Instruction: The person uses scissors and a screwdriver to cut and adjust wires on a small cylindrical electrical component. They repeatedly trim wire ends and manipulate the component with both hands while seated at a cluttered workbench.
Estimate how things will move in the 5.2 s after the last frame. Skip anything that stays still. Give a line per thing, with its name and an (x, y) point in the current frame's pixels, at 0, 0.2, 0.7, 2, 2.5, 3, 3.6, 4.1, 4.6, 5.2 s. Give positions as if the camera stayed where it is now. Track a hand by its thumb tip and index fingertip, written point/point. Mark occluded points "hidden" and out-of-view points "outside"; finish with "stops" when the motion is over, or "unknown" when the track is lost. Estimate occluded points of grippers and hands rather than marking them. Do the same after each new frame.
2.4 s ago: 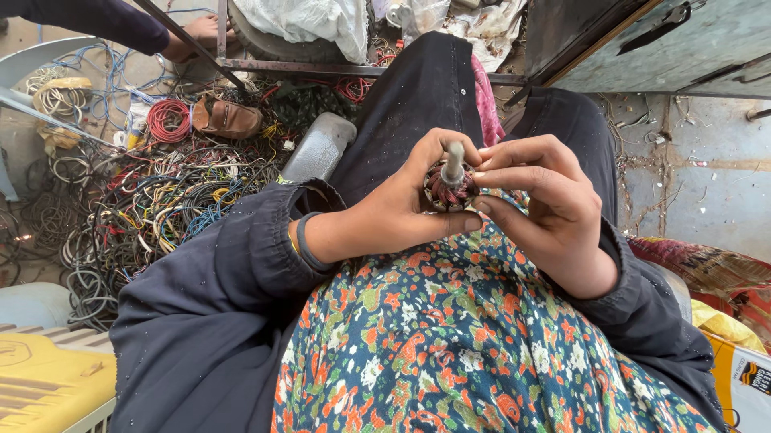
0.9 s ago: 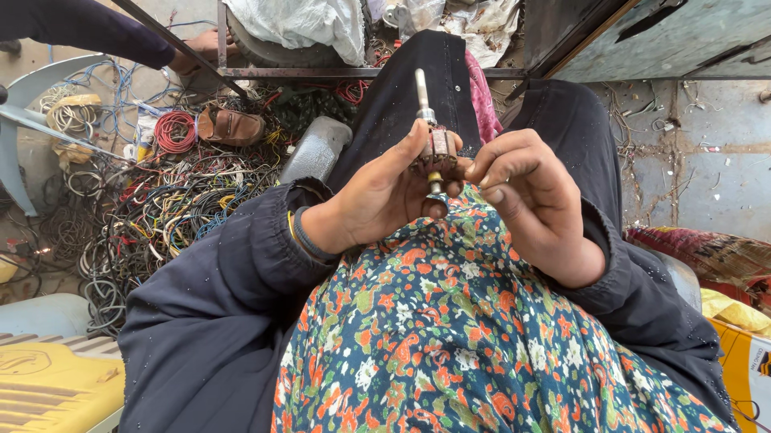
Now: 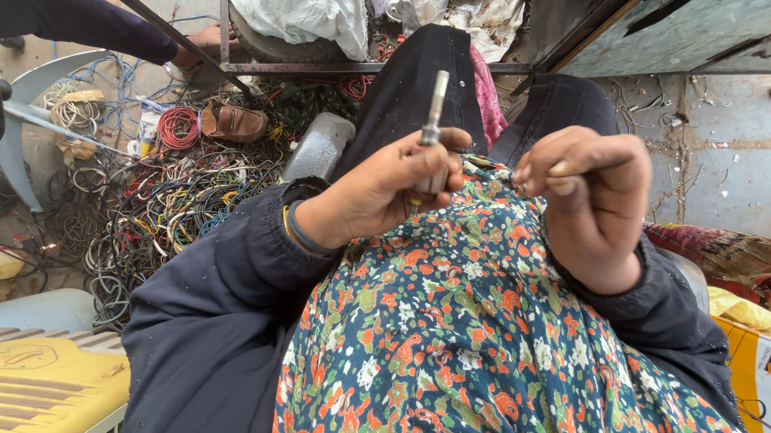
small motor armature with metal shaft: (426, 162) (443, 172) (439, 146) (509, 150) (557, 138) (590, 164) (599, 175) (590, 125) (559, 127) (464, 87)
thin copper wire: (530, 180) hidden hidden (611, 137) (607, 221) (619, 214) (633, 207) (684, 191) (617, 159) (538, 121)
left hand: (434, 151)/(462, 143) (459, 197)/(478, 162) (453, 175)/(454, 117) (497, 141)/(531, 111) (554, 162)/(579, 109) (576, 200)/(610, 151) (586, 219)/(642, 163) (587, 104)/(630, 120) (561, 159)/(592, 112) (450, 76)/(480, 57)
right hand: (561, 177)/(570, 167) (605, 162)/(599, 155) (510, 161)/(514, 155) (664, 135)/(633, 146) (664, 247)/(626, 256) outside/(761, 241) (630, 217)/(647, 206) (709, 202)/(709, 195) (752, 210)/(716, 215) (552, 129)/(555, 116)

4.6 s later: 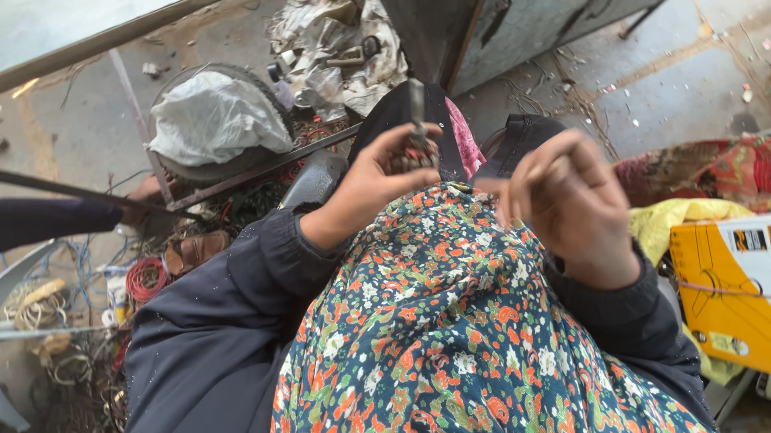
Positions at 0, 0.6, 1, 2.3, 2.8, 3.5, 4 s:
small motor armature with metal shaft: (418, 154) (324, 159) (203, 171) (287, 212) (294, 187) (371, 192) (406, 175)
thin copper wire: (468, 161) (395, 159) (393, 120) hidden hidden hidden (432, 173)
left hand: (432, 178)/(437, 132) (304, 158)/(327, 131) (171, 179)/(190, 148) (292, 217)/(286, 184) (301, 202)/(289, 155) (381, 219)/(393, 174) (406, 196)/(412, 155)
right hand: (558, 165)/(540, 179) (408, 160)/(405, 150) (421, 123)/(410, 108) (427, 67)/(410, 82) (377, 167)/(370, 167) (411, 161)/(402, 157) (449, 169)/(439, 186)

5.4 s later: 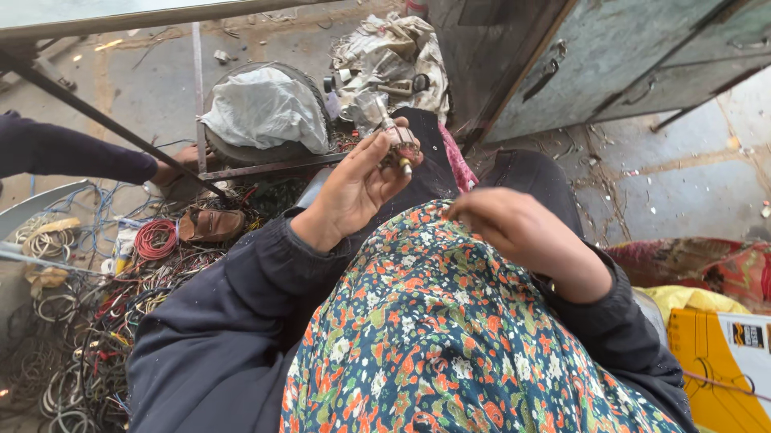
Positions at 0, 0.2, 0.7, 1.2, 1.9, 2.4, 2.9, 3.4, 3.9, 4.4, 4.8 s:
small motor armature with metal shaft: (399, 144) (413, 186) (365, 175) (354, 198) (372, 201) (358, 162) (421, 174) (449, 145) (462, 191) (450, 174) (446, 174)
thin copper wire: hidden hidden (421, 195) (422, 187) (422, 175) (442, 179) (462, 182) (477, 187) (493, 192) (482, 176) (474, 164)
left hand: (381, 134)/(405, 121) (406, 198)/(421, 157) (379, 193)/(370, 150) (378, 200)/(379, 178) (390, 191)/(394, 184) (359, 136)/(365, 131) (426, 162)/(433, 150) (441, 128)/(462, 117) (478, 203)/(499, 176) (465, 188)/(475, 152) (448, 192)/(464, 145)
right hand: (469, 217)/(457, 207) (474, 159)/(457, 150) (432, 200)/(450, 185) (404, 214)/(405, 207) (423, 164)/(431, 154) (429, 215)/(429, 209) (479, 170)/(472, 164) (494, 184)/(502, 179) (526, 193)/(519, 189) (474, 203)/(472, 164) (499, 153)/(484, 160)

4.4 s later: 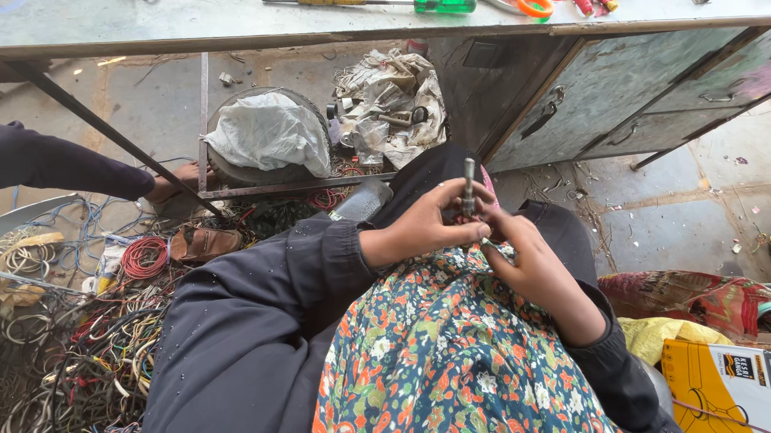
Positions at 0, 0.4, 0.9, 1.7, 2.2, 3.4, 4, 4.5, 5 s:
small motor armature with metal shaft: (467, 219) (465, 220) (415, 187) (362, 201) (401, 239) (446, 181) (503, 197) (524, 238) (506, 205)
thin copper wire: (502, 224) (493, 211) (469, 214) (440, 245) (433, 192) hidden (554, 311) (615, 218) (544, 237)
left hand: (483, 234)/(491, 199) (468, 237)/(482, 193) (409, 188)/(421, 155) (375, 215)/(364, 174) (412, 255)/(412, 207) (439, 189)/(442, 151) (493, 204)/(498, 171) (517, 253)/(538, 212) (491, 208)/(513, 181)
right hand: (489, 246)/(487, 209) (516, 203)/(502, 208) (481, 208)/(474, 213) (447, 230)/(440, 241) (467, 203)/(449, 187) (497, 246)/(495, 235) (567, 309)/(552, 319) (640, 245)/(620, 205) (550, 243)/(541, 233)

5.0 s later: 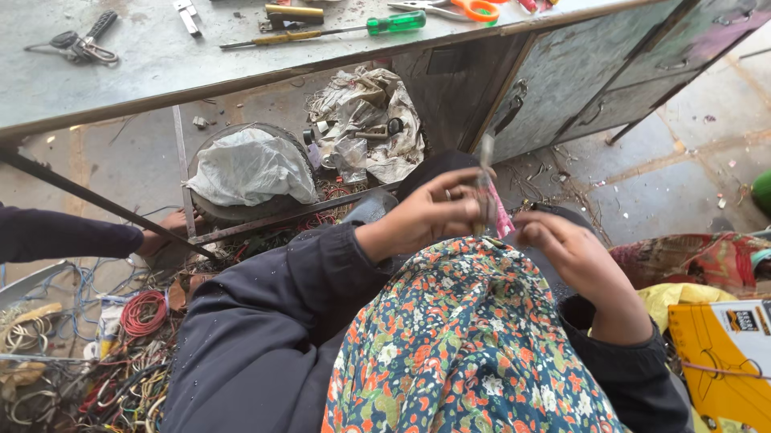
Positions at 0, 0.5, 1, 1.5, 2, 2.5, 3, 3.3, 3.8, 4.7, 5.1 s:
small motor armature with metal shaft: (482, 202) (432, 179) (393, 200) (374, 232) (348, 237) (345, 238) (321, 225) (381, 237) (365, 198) (466, 232) (472, 161)
thin copper wire: (525, 226) (471, 275) (433, 250) (378, 205) (356, 201) (368, 211) (385, 259) (406, 179) (434, 215) (513, 181) (512, 220)
left hand: (468, 207)/(485, 177) (427, 179)/(434, 165) (395, 209)/(390, 179) (377, 246)/(368, 208) (349, 260)/(335, 218) (340, 257)/(325, 214) (305, 233)/(306, 201) (378, 251)/(370, 203) (352, 204)/(353, 171) (460, 248)/(473, 199) (467, 168)/(471, 130)
right hand: (532, 231)/(522, 222) (487, 269)/(466, 274) (467, 250)/(436, 252) (398, 234)/(373, 203) (374, 226)/(349, 198) (376, 227)/(364, 215) (402, 286)/(376, 269) (421, 226)/(397, 182) (427, 258)/(422, 221) (527, 207)/(504, 174) (524, 232)/(513, 226)

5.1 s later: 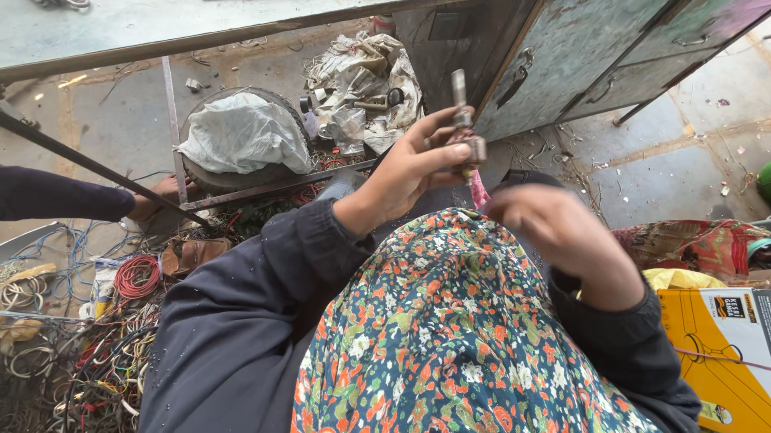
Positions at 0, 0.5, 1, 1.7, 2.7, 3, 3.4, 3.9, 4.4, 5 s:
small motor armature with metal shaft: (466, 144) (518, 96) (488, 144) (478, 141) (431, 172) (386, 147) (404, 167) (373, 165) (392, 192) (405, 196)
thin copper wire: (504, 207) (527, 195) (487, 195) (483, 218) (444, 149) (427, 199) (427, 144) (462, 104) (423, 177) (437, 190)
left hand: (460, 152)/(467, 113) (510, 102)/(516, 49) (487, 153)/(496, 104) (464, 145)/(481, 106) (421, 181)/(426, 127) (372, 157)/(371, 113) (402, 177)/(388, 127) (355, 177)/(354, 131) (408, 182)/(404, 157) (430, 197)/(433, 176)
right hand: (514, 220)/(505, 213) (594, 187)/(522, 193) (556, 216)/(499, 193) (513, 243)/(480, 220) (481, 211)/(447, 148) (433, 222)/(424, 210) (443, 187)/(414, 138) (478, 108)/(466, 103) (434, 181)/(425, 186) (448, 192)/(440, 194)

